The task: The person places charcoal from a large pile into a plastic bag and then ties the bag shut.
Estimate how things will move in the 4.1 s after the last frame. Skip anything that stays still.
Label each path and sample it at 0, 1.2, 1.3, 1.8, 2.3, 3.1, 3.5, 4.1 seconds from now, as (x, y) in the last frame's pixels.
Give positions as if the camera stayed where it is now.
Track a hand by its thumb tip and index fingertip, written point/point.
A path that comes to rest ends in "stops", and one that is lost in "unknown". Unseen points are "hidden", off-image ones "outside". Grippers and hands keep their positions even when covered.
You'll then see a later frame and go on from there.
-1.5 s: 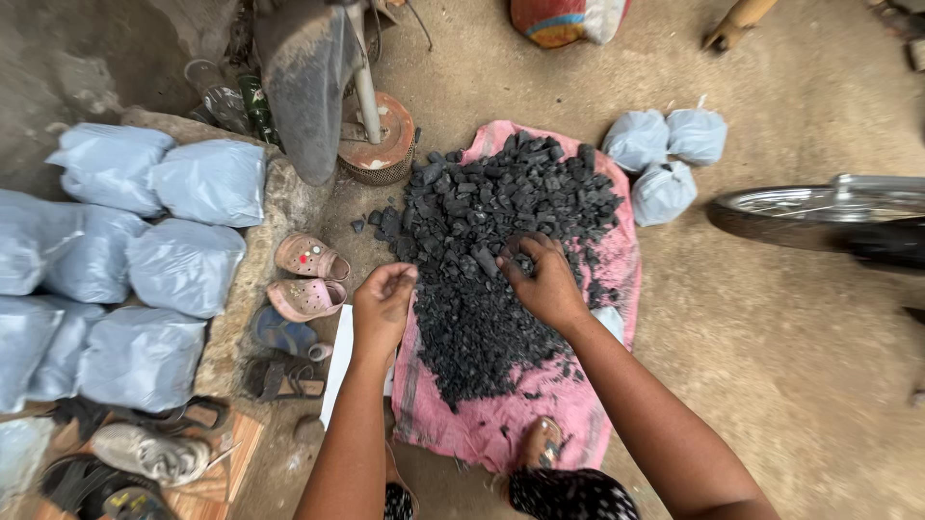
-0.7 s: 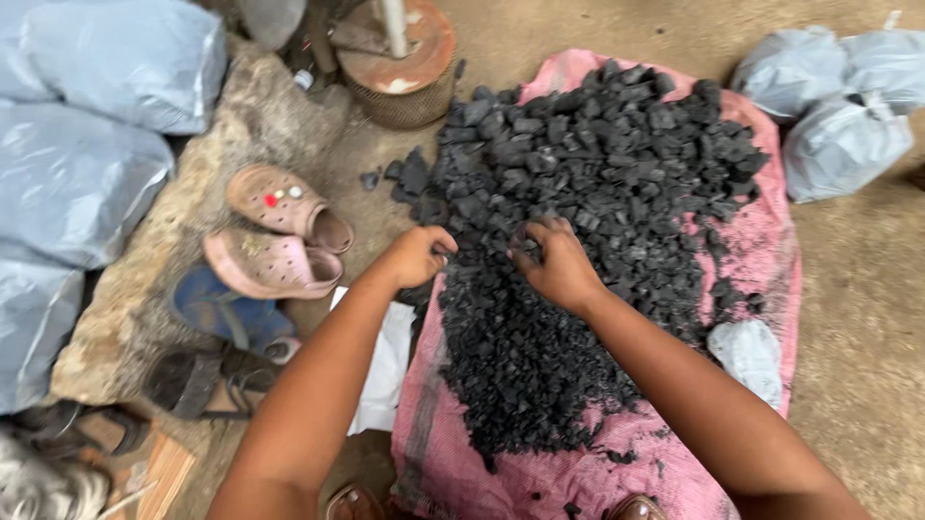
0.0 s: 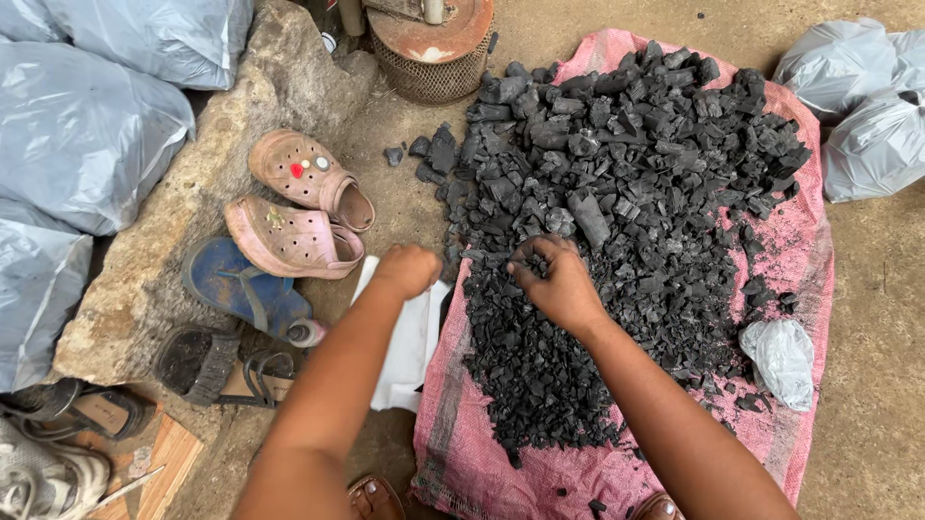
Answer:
white plastic bag: (405, 329) (501, 208) (486, 197) (557, 246) (606, 223) (566, 195) (581, 221) (565, 284)
stack of flat white plastic bags: (400, 354) (452, 292) (428, 307) (422, 324) stops
left hand: (426, 278)/(426, 281) (443, 150)/(438, 159) (444, 125)/(440, 139) (516, 153)/(521, 158) (512, 195)/(531, 197) (567, 215)/(552, 207) (530, 167)/(513, 153) (514, 207)/(518, 195)
right hand: (510, 270)/(517, 262) (498, 285)/(488, 295) (465, 308)/(457, 317) (526, 241)/(540, 219) (613, 199)/(612, 190) (560, 209)/(559, 207) (638, 222)/(634, 224) (548, 262)/(550, 255)

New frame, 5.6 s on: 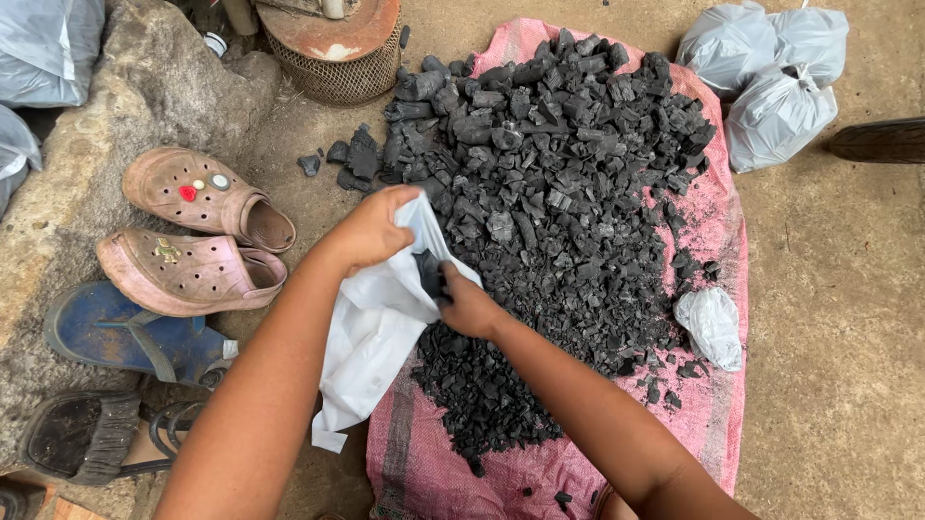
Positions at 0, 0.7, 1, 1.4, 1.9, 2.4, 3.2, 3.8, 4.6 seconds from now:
white plastic bag: (405, 274) (401, 279) (398, 259) (395, 262) (411, 262) (382, 262) (411, 267) (421, 271) (414, 274)
long charcoal chunk: (431, 274) (385, 272) (392, 255) (383, 253) (389, 257) hidden hidden hidden hidden
handful of charcoal: hidden hidden hidden (449, 202) (452, 186) (383, 260) hidden hidden hidden
handful of charcoal: hidden hidden hidden hidden hidden hidden hidden (490, 277) (399, 256)
left hand: (410, 242)/(416, 194) (359, 286)/(373, 243) (348, 254)/(361, 203) (361, 269)/(383, 227) (372, 274)/(383, 212) (345, 263)/(358, 210) (371, 250)/(385, 218) (374, 275)/(396, 231) (364, 272)/(377, 224)
right hand: (437, 300)/(434, 259) (440, 249)/(418, 190) (437, 240)/(422, 188) (442, 246)/(427, 193) (421, 216)/(463, 161) (402, 282)/(405, 254) (463, 294)/(472, 241) (474, 312)/(486, 257) (378, 275)/(395, 233)

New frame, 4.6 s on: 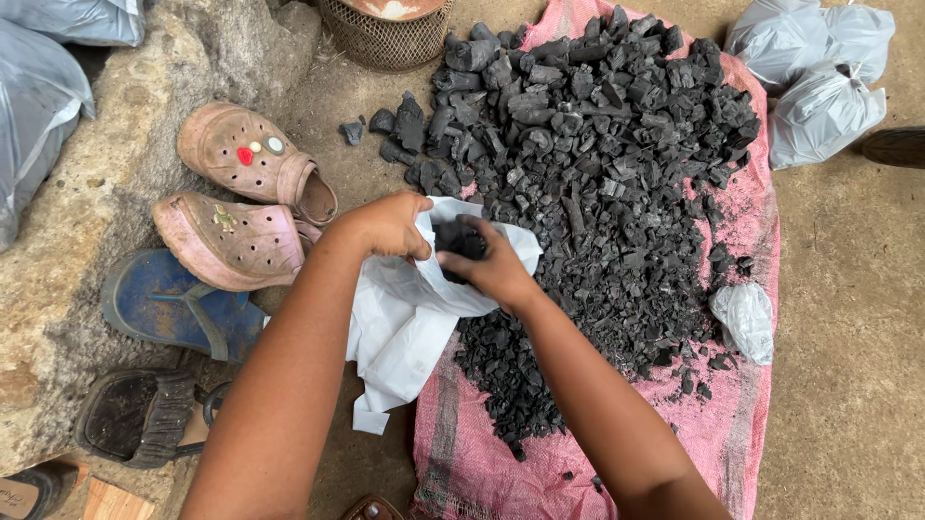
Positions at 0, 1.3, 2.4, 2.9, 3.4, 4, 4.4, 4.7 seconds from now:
white plastic bag: (470, 260) (462, 238) (423, 221) (427, 197) (495, 246) (435, 256) (459, 247) (478, 244)
handful of charcoal: hidden hidden hidden (495, 244) (484, 240) (467, 234) hidden hidden
left hand: (421, 256)/(429, 205) (430, 234)/(437, 190) (369, 199)/(363, 170) (400, 197)/(415, 170) (462, 231)/(487, 193) (436, 225)/(453, 192) (433, 215)/(438, 182) (464, 219)/(476, 190)
right hand: (439, 260)/(453, 216) (552, 252)/(558, 233) (460, 322)/(469, 257) (478, 271)/(476, 226) (498, 279)/(516, 256) (453, 232)/(453, 208) (558, 233)/(567, 219) (613, 245)/(682, 216)

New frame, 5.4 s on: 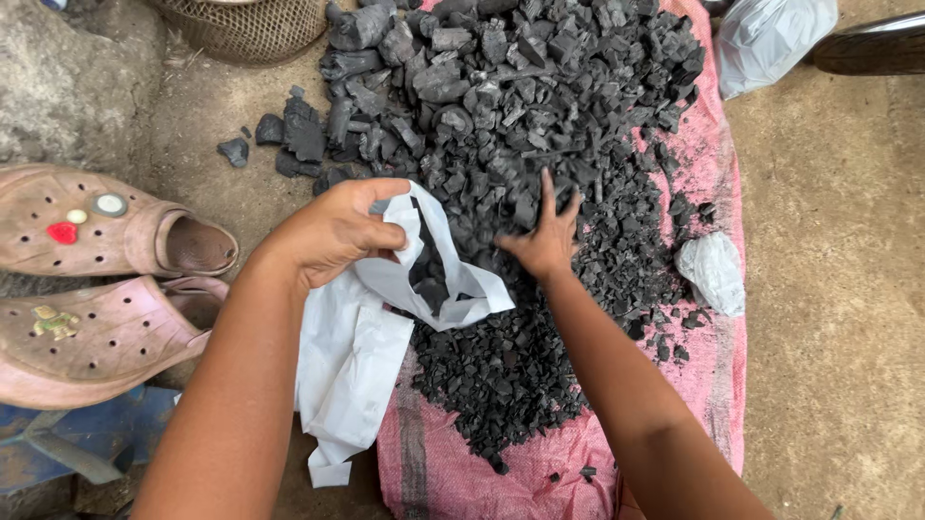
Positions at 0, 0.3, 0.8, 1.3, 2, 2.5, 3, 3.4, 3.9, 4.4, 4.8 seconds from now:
white plastic bag: (434, 263) (429, 269) (427, 268) (384, 266) (386, 268) (397, 272) (381, 277) (384, 271) (377, 269) (376, 272) (377, 280)
handful of charcoal: hidden hidden hidden hidden hidden (512, 246) (379, 248) hidden hidden hidden hidden
handful of charcoal: hidden hidden hidden hidden hidden hidden hidden hidden hidden (477, 281) (504, 240)
left hand: (405, 238)/(421, 193) (402, 242)/(420, 198) (397, 246)/(407, 197) (346, 243)/(354, 196) (330, 244)/(351, 204) (352, 269)/(364, 215) (352, 263)/(365, 212) (347, 251)/(349, 199) (331, 246)/(332, 197) (329, 252)/(336, 204) (340, 266)/(358, 217)
right hand: (493, 244)/(542, 175) (497, 244)/(520, 196) (516, 203)/(524, 181) (445, 239)/(448, 219) (467, 309)/(471, 246) (498, 268)/(507, 230) (354, 266)/(354, 216) (472, 264)/(480, 236) (443, 328)/(486, 244) (458, 327)/(461, 276) (473, 263)/(490, 217)

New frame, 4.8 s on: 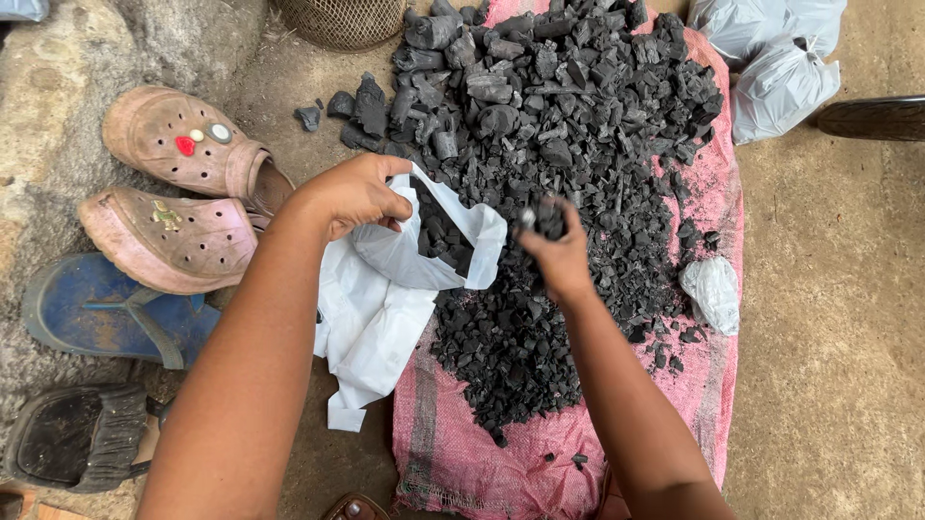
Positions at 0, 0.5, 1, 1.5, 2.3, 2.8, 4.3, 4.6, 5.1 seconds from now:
white plastic bag: (434, 234) (420, 237) (428, 226) (426, 215) (478, 231) (472, 232) (484, 233) (487, 232) (489, 248)
handful of charcoal: (543, 221) (434, 216) hidden hidden hidden hidden hidden hidden hidden
handful of charcoal: hidden hidden hidden hidden (547, 274) (482, 204) hidden hidden hidden
handful of charcoal: hidden hidden hidden hidden hidden hidden (569, 214) (578, 187) hidden
left hand: (408, 213)/(424, 179) (408, 213)/(425, 177) (423, 163)/(420, 129) (420, 122)/(396, 88) (501, 120)/(466, 97) (482, 90)/(470, 105) (482, 145)/(480, 144) (473, 104)/(475, 132) (494, 187)/(468, 180)
right hand: (514, 237)/(533, 200) (420, 167)/(412, 182) (518, 228)/(509, 221) (434, 340)/(438, 299) (525, 277)/(540, 262) (454, 204)/(458, 173) (542, 226)/(561, 195) (562, 205)/(570, 166) (552, 230)/(557, 203)

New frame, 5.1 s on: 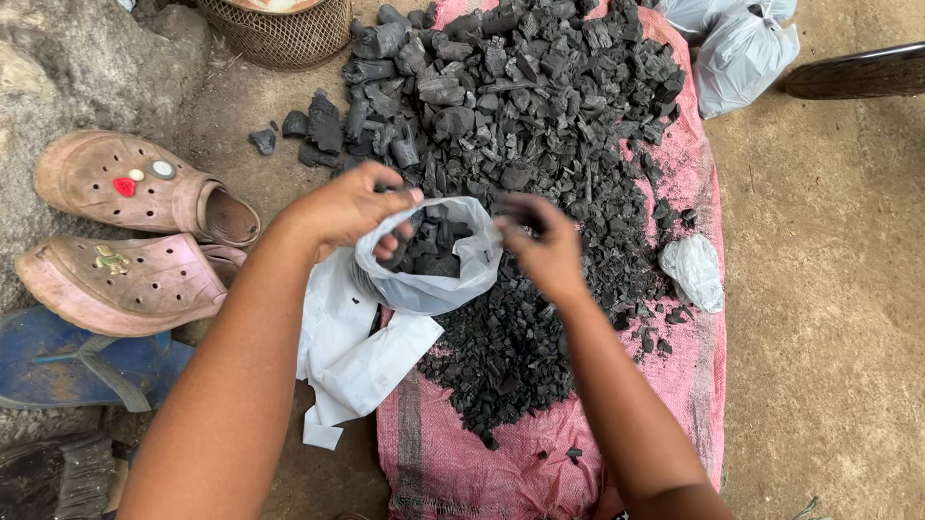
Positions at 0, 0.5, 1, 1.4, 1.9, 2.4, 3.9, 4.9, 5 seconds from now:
white plastic bag: (431, 256) (439, 249) (419, 244) (418, 243) (403, 245) (401, 242) (337, 198) (343, 194) (347, 193)
handful of charcoal: hidden hidden hidden (511, 255) (459, 178) (426, 224) hidden hidden hidden
left hand: (421, 195)/(403, 190) (427, 174)/(414, 155) (392, 157)/(387, 161) (392, 159)/(388, 164) (361, 104)/(367, 112) (348, 107)/(354, 119) (268, 126)/(249, 125) (308, 126)/(293, 120) (329, 124)/(298, 105)
right hand: (499, 228)/(503, 200) (506, 304)/(556, 254) (456, 298)/(467, 240) (496, 269)/(508, 241) (441, 172)/(453, 157) (420, 266)/(412, 200) (408, 269)/(438, 187) (427, 275)/(430, 231) (439, 273)/(438, 234)

